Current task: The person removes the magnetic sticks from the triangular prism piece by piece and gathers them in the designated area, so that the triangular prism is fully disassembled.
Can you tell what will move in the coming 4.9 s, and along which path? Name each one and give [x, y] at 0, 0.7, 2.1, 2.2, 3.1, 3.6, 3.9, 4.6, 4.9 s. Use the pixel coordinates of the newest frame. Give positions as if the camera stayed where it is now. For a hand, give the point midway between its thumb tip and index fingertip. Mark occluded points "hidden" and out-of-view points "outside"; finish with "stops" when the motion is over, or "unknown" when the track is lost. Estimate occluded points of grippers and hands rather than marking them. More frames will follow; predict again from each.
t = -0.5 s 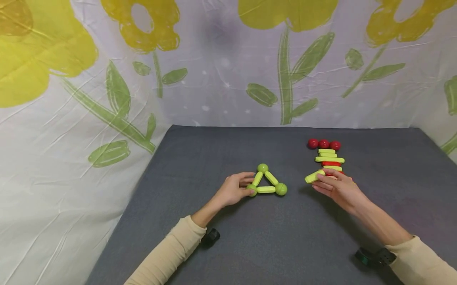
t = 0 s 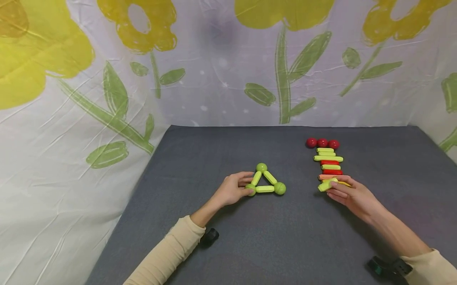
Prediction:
short lime green magnetic stick: [328, 184] [337, 191] stops
right hand: [324, 180] [334, 188] [343, 186] [344, 185] [301, 184] [288, 183] [283, 182] [276, 183] [274, 183]

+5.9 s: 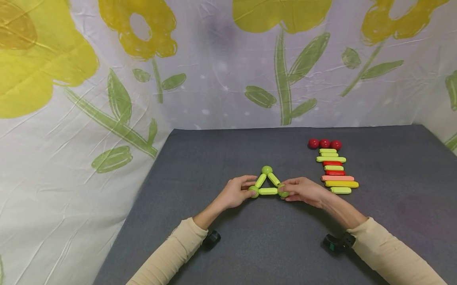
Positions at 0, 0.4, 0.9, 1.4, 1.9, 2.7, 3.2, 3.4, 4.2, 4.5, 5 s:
green magnetic ball: [283, 191] [284, 189] [284, 189] [287, 186] [300, 181] [333, 158] [348, 152] [350, 149] [347, 145] stops
right hand: [274, 186] [274, 184] [274, 184] [277, 181] [290, 177] [328, 154] [338, 147] [339, 145] [341, 142] [340, 141] [344, 140]

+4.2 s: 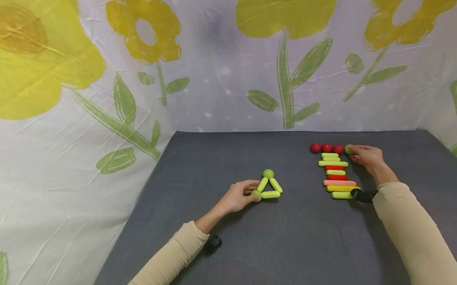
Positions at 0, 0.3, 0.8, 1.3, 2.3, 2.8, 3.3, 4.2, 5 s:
right hand: [344, 146] [342, 145] [347, 144] [354, 143] [319, 151] [296, 164] [280, 175] [273, 177] [268, 180]

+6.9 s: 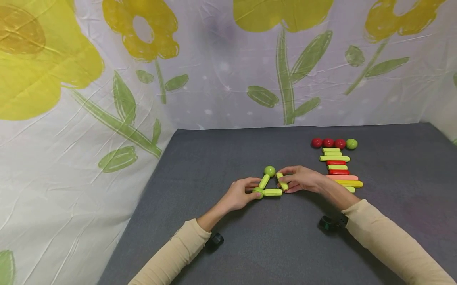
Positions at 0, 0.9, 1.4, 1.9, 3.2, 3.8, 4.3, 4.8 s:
short lime green magnetic stick: [282, 181] [303, 180] [315, 185] [326, 192] [347, 194] stops
right hand: [272, 176] [294, 174] [309, 179] [321, 186] [342, 193] [348, 193] [358, 184] [347, 176]

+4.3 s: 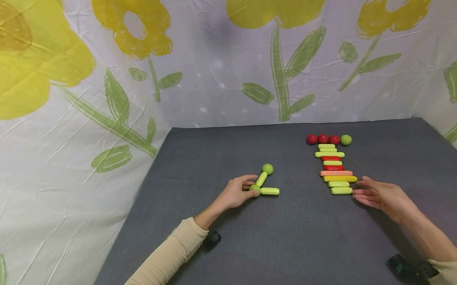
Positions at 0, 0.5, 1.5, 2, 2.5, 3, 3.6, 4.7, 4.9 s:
short lime green magnetic stick: [270, 191] [270, 191] [270, 191] [270, 191] [269, 191] [270, 191] [272, 193] [293, 187] [296, 188]
right hand: [352, 180] [341, 172] [286, 177] [267, 185] [260, 189] [260, 193] [262, 194] [284, 183] [288, 183]

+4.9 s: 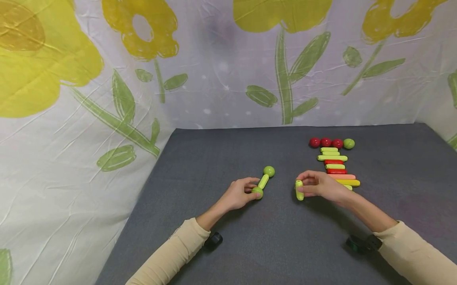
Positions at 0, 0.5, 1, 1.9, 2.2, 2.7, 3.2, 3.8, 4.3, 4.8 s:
short lime green magnetic stick: [299, 190] [310, 192] [319, 192] [338, 198] [341, 199] [346, 199] [344, 199] [344, 199] [344, 199] hidden
right hand: [291, 185] [303, 186] [314, 186] [335, 191] [338, 195] [342, 198] [349, 196] [335, 203] [334, 197] [318, 188]

